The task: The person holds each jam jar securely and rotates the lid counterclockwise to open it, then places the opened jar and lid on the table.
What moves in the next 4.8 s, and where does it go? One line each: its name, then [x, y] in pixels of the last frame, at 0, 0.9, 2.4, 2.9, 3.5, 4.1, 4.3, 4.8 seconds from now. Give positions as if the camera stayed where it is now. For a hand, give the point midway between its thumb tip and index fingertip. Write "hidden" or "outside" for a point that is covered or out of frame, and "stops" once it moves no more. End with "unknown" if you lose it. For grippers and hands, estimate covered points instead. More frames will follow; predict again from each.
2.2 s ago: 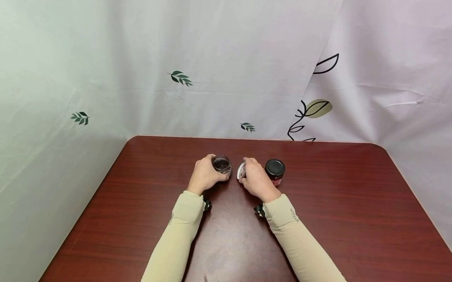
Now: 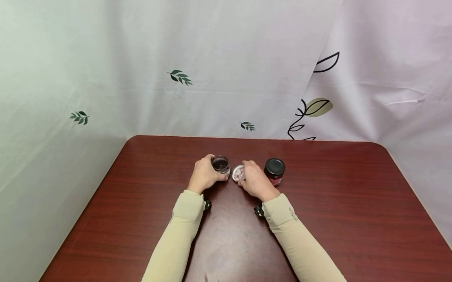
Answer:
left hand: [218, 168] [217, 168] [217, 164] [218, 161] [218, 159] [218, 158] [218, 158] [222, 158]
right hand: [238, 172] [238, 174] [238, 173] [238, 170] [238, 167] [242, 164] [243, 163] [248, 162]

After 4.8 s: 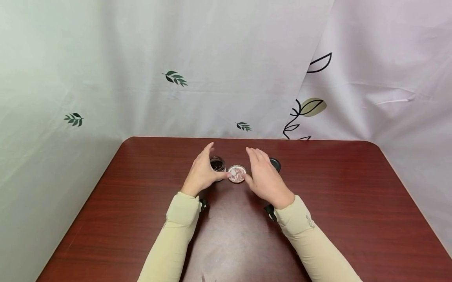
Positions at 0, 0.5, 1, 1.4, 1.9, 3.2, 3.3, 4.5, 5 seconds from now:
glass jam jar with red label: [278, 172] [278, 172] [278, 172] [278, 172] [278, 172] [278, 172] [278, 172] [262, 173] [261, 174]
left hand: [218, 158] [223, 158] [228, 159] [233, 160] [241, 162] [257, 169] [257, 169] [264, 173] [266, 174]
right hand: [244, 162] [249, 161] [256, 160] [259, 160] [261, 161] [266, 164] stops

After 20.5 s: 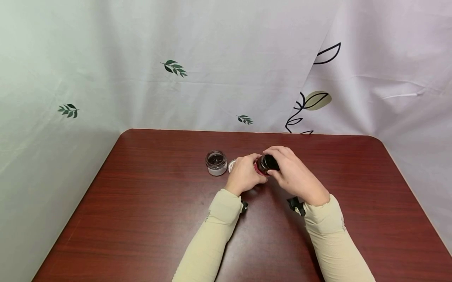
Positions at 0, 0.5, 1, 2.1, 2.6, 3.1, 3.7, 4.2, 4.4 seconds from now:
black jar lid: [272, 162] [272, 162] [273, 161] [277, 159] [280, 160] [283, 159] [285, 158] [288, 158] [289, 157]
right hand: [266, 162] [265, 162] [267, 162] [271, 159] [272, 160] [275, 160] [280, 159] [284, 158] [284, 157]

